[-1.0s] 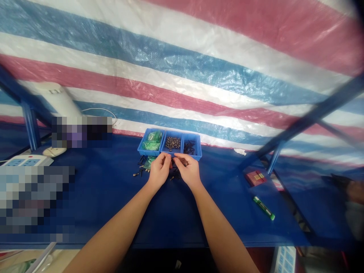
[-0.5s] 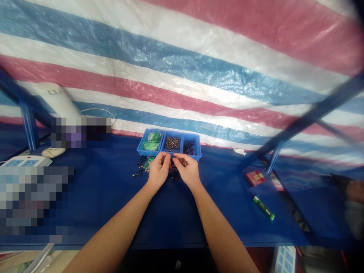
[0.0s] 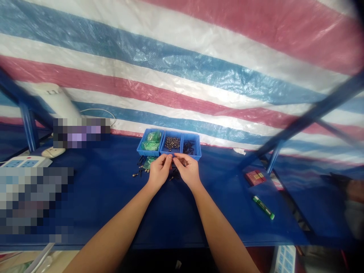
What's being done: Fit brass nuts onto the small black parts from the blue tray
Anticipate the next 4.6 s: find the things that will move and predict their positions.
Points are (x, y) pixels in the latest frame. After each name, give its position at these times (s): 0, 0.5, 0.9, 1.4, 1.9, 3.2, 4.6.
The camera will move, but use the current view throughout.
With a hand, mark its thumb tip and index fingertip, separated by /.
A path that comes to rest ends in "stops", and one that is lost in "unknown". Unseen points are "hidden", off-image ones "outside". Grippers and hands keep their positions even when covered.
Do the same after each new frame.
small green plastic bag: (148, 163) (148, 163) (148, 163) (148, 163) hidden (168, 158) (174, 155)
small black part with brass nut: (173, 155) (172, 155) (173, 155) (184, 154) hidden hidden hidden
left hand: (171, 157)/(171, 165) (171, 157)/(171, 163) (172, 157)/(172, 161) (168, 155)/(171, 161) (159, 162)/(155, 150) (167, 155)/(161, 151) (170, 158)/(168, 154)
right hand: (175, 159)/(174, 154) (175, 159)/(174, 155) (175, 158)/(174, 155) (187, 152)/(185, 148) (177, 160)/(172, 158) (174, 158)/(174, 153) (179, 157)/(181, 156)

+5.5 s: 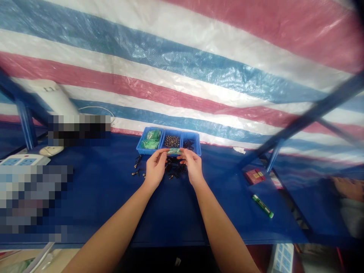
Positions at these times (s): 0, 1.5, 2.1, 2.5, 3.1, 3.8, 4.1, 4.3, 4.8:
small green plastic bag: (174, 152) (173, 154) (174, 155) (173, 151) (151, 143) stops
left hand: (167, 153)/(169, 151) (164, 153)/(169, 153) (169, 154)/(168, 154) (170, 155)/(169, 154) (144, 145)/(144, 142) (148, 148)/(148, 145) (160, 153)/(162, 150) (165, 155)/(168, 154) (168, 157)/(171, 155)
right hand: (185, 150)/(180, 150) (184, 153)/(180, 151) (180, 155)/(179, 152) (182, 153)/(178, 153) (179, 155)/(175, 155) (171, 167)/(168, 162) (171, 166)/(168, 163) (173, 167)/(170, 166) (174, 165)/(171, 165)

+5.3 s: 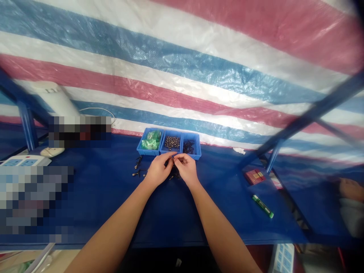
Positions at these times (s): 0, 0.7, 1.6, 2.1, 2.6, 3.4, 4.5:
left hand: (172, 160)/(176, 154) (173, 160)/(175, 159) (173, 158)/(174, 156) (172, 157)/(173, 155) (172, 158)/(173, 156) (163, 152)/(165, 151) (108, 141)/(95, 135)
right hand: (175, 160)/(175, 158) (176, 156)/(175, 156) (175, 156)/(174, 154) (175, 157)/(174, 153) (175, 157)/(173, 154) (174, 158)/(175, 149) (173, 162)/(169, 162)

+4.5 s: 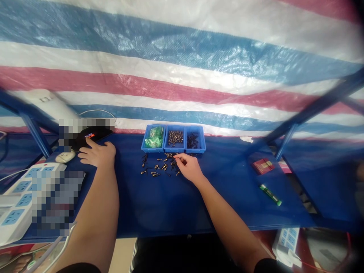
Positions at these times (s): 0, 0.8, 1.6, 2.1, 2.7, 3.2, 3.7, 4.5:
left hand: (112, 143)/(98, 138) (164, 150)/(160, 156) (169, 153)/(165, 158) (174, 157)/(176, 154) (175, 157)/(178, 154) (174, 156)/(175, 154) stops
right hand: (178, 159)/(174, 159) (175, 167)/(169, 165) (173, 168)/(173, 168) (179, 156)/(177, 150) stops

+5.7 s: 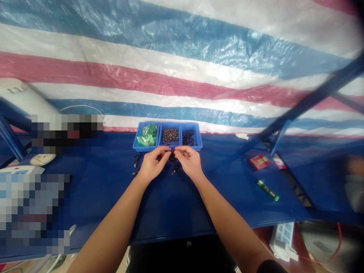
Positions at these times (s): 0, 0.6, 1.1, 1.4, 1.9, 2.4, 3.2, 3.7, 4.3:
small black part with brass nut: (173, 150) (172, 151) (171, 151) (172, 150) (174, 152) (174, 150) (186, 143) hidden hidden
left hand: (169, 154)/(170, 150) (170, 154)/(170, 154) (168, 153)/(169, 154) (170, 155)/(169, 151) (172, 157)/(173, 152) (170, 155)/(172, 151) (106, 141)/(103, 134) (90, 142)/(78, 138) (93, 144)/(80, 139)
right hand: (176, 152)/(175, 149) (174, 153)/(173, 150) (174, 153)/(173, 150) (175, 152)/(174, 150) (174, 152)/(173, 152) (176, 150)/(175, 150) (186, 146)/(183, 145) (181, 151)/(178, 150) (179, 152)/(175, 152)

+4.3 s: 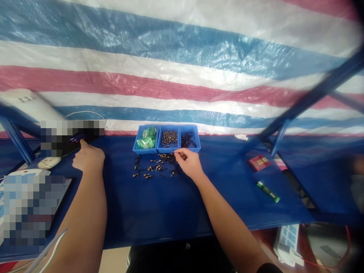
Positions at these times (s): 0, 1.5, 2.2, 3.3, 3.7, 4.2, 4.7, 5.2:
left hand: (95, 148)/(83, 143) (144, 148)/(138, 157) (163, 154)/(154, 162) (167, 157)/(168, 156) (168, 156)/(168, 153) stops
right hand: (177, 154)/(174, 154) (162, 171)/(162, 172) (169, 161)/(163, 159) (171, 155)/(171, 151) (171, 154)/(171, 152) stops

